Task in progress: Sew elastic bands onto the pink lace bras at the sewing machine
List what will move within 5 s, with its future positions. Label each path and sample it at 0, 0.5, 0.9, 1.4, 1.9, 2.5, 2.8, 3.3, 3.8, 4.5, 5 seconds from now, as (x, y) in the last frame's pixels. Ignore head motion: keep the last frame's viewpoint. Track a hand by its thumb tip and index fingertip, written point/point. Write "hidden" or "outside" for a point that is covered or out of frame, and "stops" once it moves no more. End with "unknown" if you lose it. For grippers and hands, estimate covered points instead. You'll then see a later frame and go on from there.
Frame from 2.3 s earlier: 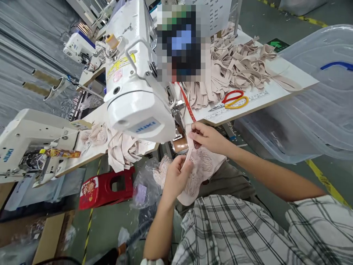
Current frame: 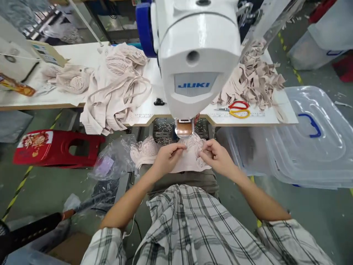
left hand: (181, 149)/(184, 149) (187, 150)/(187, 155) (191, 152)/(189, 153) (192, 152)/(190, 153) (190, 150)/(191, 154) (184, 152)/(187, 153) (183, 152)/(184, 155) (186, 147)/(189, 150) (185, 145)/(185, 151) (187, 144)/(188, 146) (190, 142)/(190, 144)
right hand: (198, 153)/(202, 151) (193, 153)/(191, 153) (194, 153)/(191, 154) (194, 152)/(192, 154) (195, 151)/(195, 155) (190, 158)/(189, 164) (190, 157)/(190, 164) (192, 152)/(188, 155) (190, 152)/(185, 154) (196, 138)/(194, 143) (194, 143)/(193, 149)

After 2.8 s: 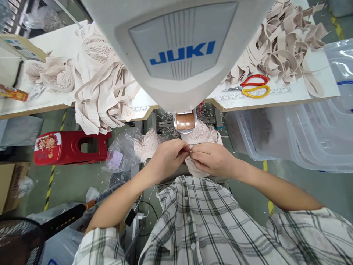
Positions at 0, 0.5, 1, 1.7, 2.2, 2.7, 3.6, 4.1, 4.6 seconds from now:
pink lace bra: (196, 153) (192, 153) (192, 154) (196, 149) (194, 150) (195, 149) (187, 142) (187, 139) (195, 133)
left hand: (185, 151)/(186, 155) (188, 146)/(191, 148) (186, 143)/(187, 150) (188, 144)/(190, 145) (192, 141)/(192, 143) (191, 137)/(189, 141) (172, 129)/(180, 124) (173, 129)/(183, 124) (178, 126)/(183, 122)
right hand: (193, 157)/(194, 164) (195, 151)/(191, 155) (193, 152)/(187, 155) (200, 134)/(197, 139) (197, 141)/(196, 148) (195, 139)/(193, 142) (189, 123)/(184, 120) (194, 128)/(194, 113) (195, 112)/(187, 114)

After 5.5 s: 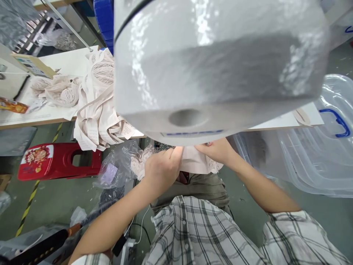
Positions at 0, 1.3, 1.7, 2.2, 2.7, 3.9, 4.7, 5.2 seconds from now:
pink lace bra: (196, 160) (157, 192) (178, 177) (185, 177) (198, 176) (183, 179) (179, 181) (190, 181)
red and yellow scissors: (246, 120) (246, 120) (246, 120) (246, 120) (244, 114) (201, 176) (197, 177) (234, 127)
left hand: (177, 153)/(182, 150) (151, 177)/(155, 181) (168, 165)/(170, 169) (174, 166)/(178, 171) (180, 164)/(178, 174) (171, 164)/(171, 174) (170, 162)/(171, 173) (164, 160)/(171, 158)
right hand: (196, 141)/(190, 139) (154, 174)/(153, 171) (172, 169)/(172, 169) (178, 166)/(174, 162) (243, 119)/(236, 113) (201, 182)/(200, 173) (196, 182)/(194, 172) (226, 128)/(229, 128)

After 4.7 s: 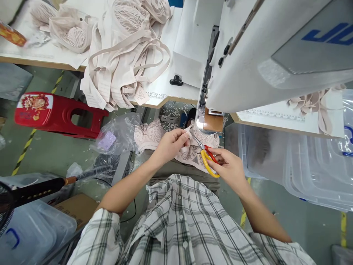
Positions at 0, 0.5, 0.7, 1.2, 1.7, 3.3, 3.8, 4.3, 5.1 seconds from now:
pink lace bra: (193, 153) (203, 156) (201, 154) (221, 161) (225, 138) (215, 134) (212, 134) (209, 133) (216, 158)
red and yellow scissors: (207, 156) (258, 117) (259, 115) (264, 109) stops
left hand: (188, 133)/(186, 144) (181, 131)/(187, 131) (179, 132)/(180, 135) (231, 143)/(217, 156) (212, 129)/(211, 125) (204, 121)/(203, 121) (203, 120)/(204, 122) (202, 119)/(203, 123) (214, 156)/(209, 155)
right hand: (206, 160)/(205, 150) (252, 115)/(255, 116) (251, 114)/(249, 115) (238, 140)/(223, 139) (226, 107)/(228, 109) (217, 106)/(212, 105) (219, 112)/(213, 112) unknown

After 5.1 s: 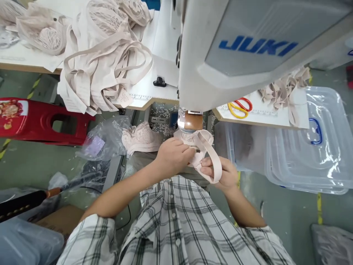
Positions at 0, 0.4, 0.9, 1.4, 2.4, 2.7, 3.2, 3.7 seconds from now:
pink lace bra: (197, 156) (197, 159) (189, 157) (196, 162) (206, 171) (202, 174) (191, 170) (187, 172)
pink elastic strap: hidden hidden hidden hidden hidden (266, 75) (225, 148) (197, 145)
left hand: (195, 154)/(192, 153) (192, 157)/(192, 155) (191, 155)/(189, 161) (181, 152)/(178, 158) (208, 159)/(193, 164) (202, 151)/(191, 158) (195, 151)/(194, 148) (196, 152)/(184, 164)
right hand: (197, 171)/(195, 168) (198, 171)/(196, 174) (212, 145)/(204, 143) (231, 158)/(234, 159) (247, 82)/(254, 82) (254, 80)/(261, 83) (204, 151)/(207, 157) (197, 146)/(186, 149)

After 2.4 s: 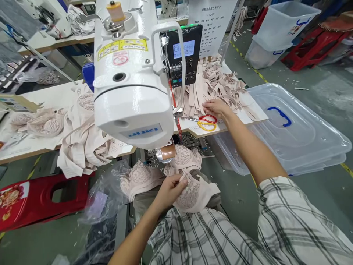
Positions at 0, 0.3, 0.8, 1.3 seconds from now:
pink lace bra: (193, 191) (190, 195) (177, 196) (175, 198)
pink elastic strap: hidden (206, 103) (196, 165) (178, 170)
left hand: (189, 179)/(181, 188) (183, 174)/(178, 184) (174, 177)/(176, 173) (177, 177)/(171, 192)
right hand: (200, 107)/(204, 107) (201, 107)/(206, 108) (182, 174)/(187, 178) (176, 171)/(172, 176)

